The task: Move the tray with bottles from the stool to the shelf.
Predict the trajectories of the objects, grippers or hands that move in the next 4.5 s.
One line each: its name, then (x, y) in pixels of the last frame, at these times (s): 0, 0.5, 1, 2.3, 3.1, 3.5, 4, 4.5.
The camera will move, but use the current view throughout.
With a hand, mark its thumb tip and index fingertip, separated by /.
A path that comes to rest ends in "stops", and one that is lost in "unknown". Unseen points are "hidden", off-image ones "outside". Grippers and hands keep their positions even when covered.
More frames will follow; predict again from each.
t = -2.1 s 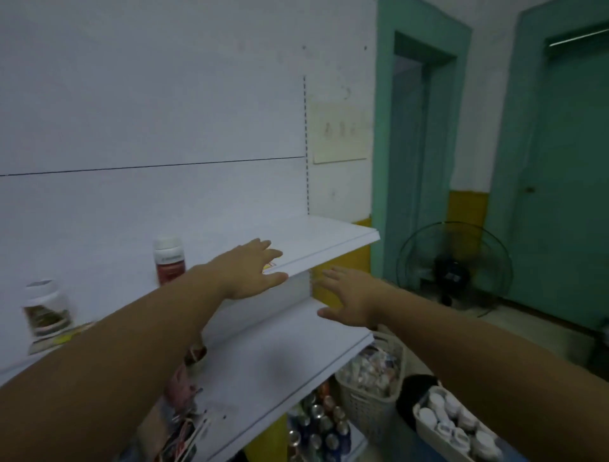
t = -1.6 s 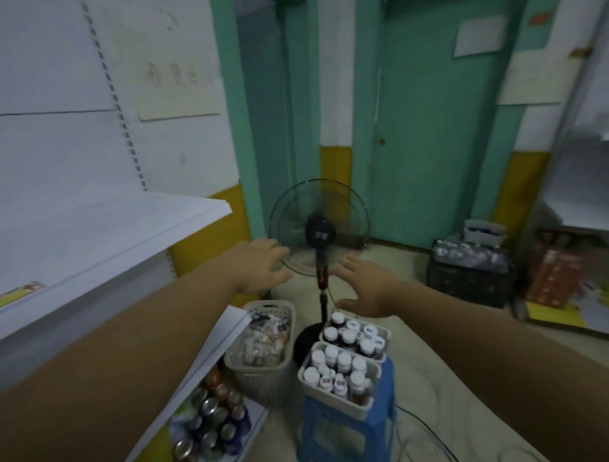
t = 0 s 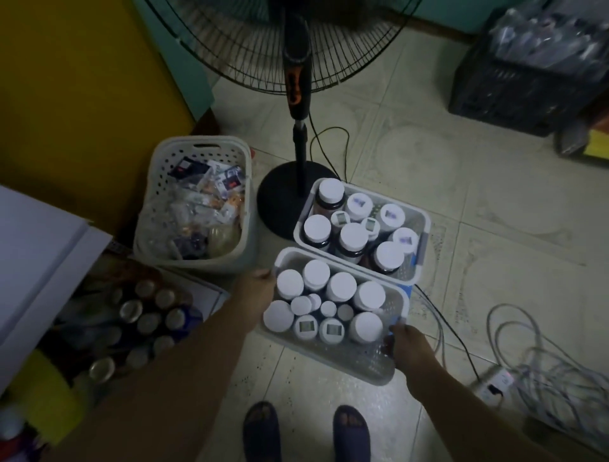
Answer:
white plastic tray: (333, 317) (264, 356) outside hidden hidden hidden hidden hidden
white plastic tray: (362, 231) (362, 231) (362, 231) (362, 231) (362, 231) (366, 231) (355, 240) (190, 207)
left hand: (277, 271)/(286, 277) (150, 356)/(152, 358) unknown
right hand: (397, 321)/(383, 334) (356, 305)/(353, 334) outside outside (474, 166)/(480, 131) (411, 236)/(418, 237) (387, 238)/(412, 232) (242, 144)/(268, 110)

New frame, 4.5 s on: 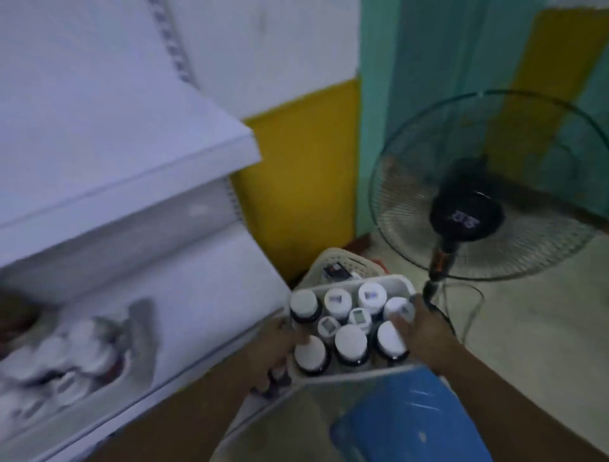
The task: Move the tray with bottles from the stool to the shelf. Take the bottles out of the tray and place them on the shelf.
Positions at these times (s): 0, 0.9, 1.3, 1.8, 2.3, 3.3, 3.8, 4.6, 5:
white plastic tray: (352, 330) (210, 301) (216, 297) stops
dark bottle with pink label and white cap: (351, 346) (351, 346) (204, 303) (170, 285) outside hidden hidden hidden hidden
dark bottle with pink label and white cap: (391, 343) (391, 343) (237, 288) (222, 275) (58, 372) hidden hidden hidden hidden
left hand: (316, 337)/(310, 335) (178, 313)/(163, 297) (194, 304)/(191, 285) (177, 281)/(170, 262) outside/(31, 345) unknown
right hand: (388, 312)/(408, 296) (229, 269)/(250, 264) (202, 291)/(223, 273) (204, 272)/(219, 242) (28, 327)/(43, 338) unknown

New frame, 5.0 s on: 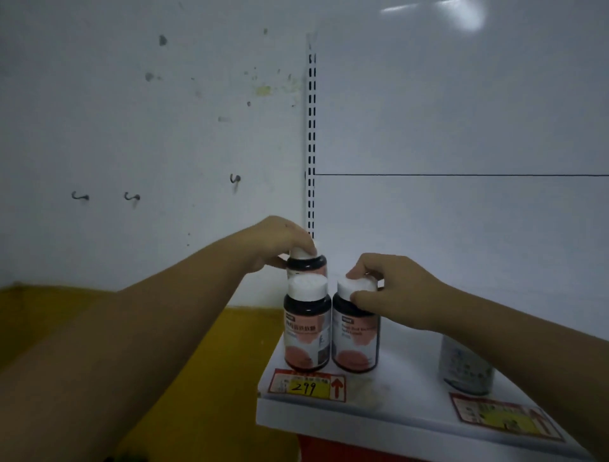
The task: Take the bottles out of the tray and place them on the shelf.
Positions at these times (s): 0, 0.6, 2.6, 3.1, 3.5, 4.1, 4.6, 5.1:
left hand: (314, 254)/(316, 247) (351, 246)/(332, 220) unknown
right hand: (350, 295)/(347, 285) (376, 258)/(378, 226) outside outside outside unknown

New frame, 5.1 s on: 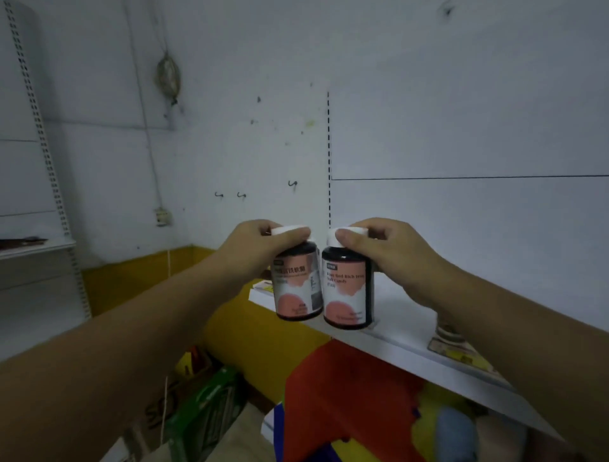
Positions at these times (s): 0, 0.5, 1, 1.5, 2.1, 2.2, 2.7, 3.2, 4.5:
dark bottle with pink label and white cap: (296, 275) (259, 194) (285, 213) (306, 230) hidden hidden hidden hidden hidden
dark bottle with pink label and white cap: (347, 280) (317, 208) (319, 235) (315, 237) (321, 253) stops
left hand: (308, 226)/(299, 235) (279, 168)/(275, 175) (304, 201)/(304, 200) (317, 237)/(316, 235) (355, 200)/(366, 185) (379, 211)/(390, 193) outside unknown
right hand: (333, 231)/(337, 235) (317, 178)/(322, 185) (311, 228)/(324, 224) (310, 238)/(316, 233) (379, 226)/(400, 199) (413, 239)/(439, 204) unknown

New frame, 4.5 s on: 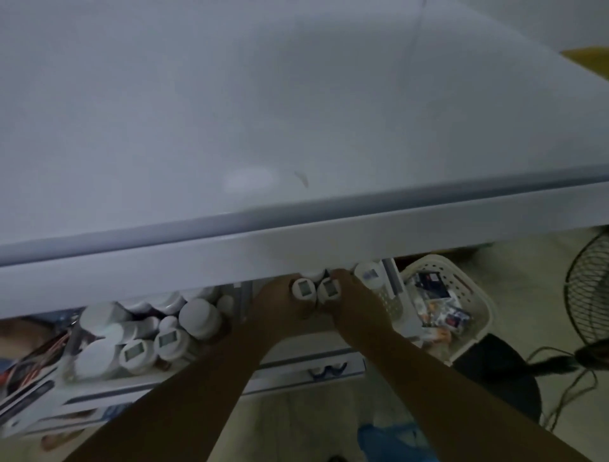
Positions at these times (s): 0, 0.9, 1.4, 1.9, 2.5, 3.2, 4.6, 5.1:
small white bottle with orange and green label: (304, 291) hidden hidden hidden hidden outside hidden hidden
small white bottle with orange and green label: (329, 291) outside hidden hidden outside outside hidden hidden
white bottle with white printed label: (370, 278) (370, 278) (370, 278) (370, 278) (370, 278) (370, 278) (370, 278) (361, 293)

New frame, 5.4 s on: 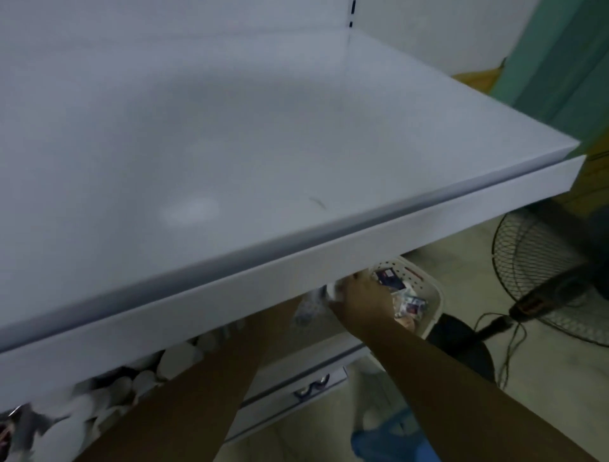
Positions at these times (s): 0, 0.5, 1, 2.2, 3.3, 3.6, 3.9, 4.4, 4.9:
white bottle with white printed label: (285, 310) (282, 384) hidden hidden hidden hidden hidden hidden hidden
white bottle with white printed label: (346, 383) (340, 354) hidden hidden hidden hidden hidden hidden hidden

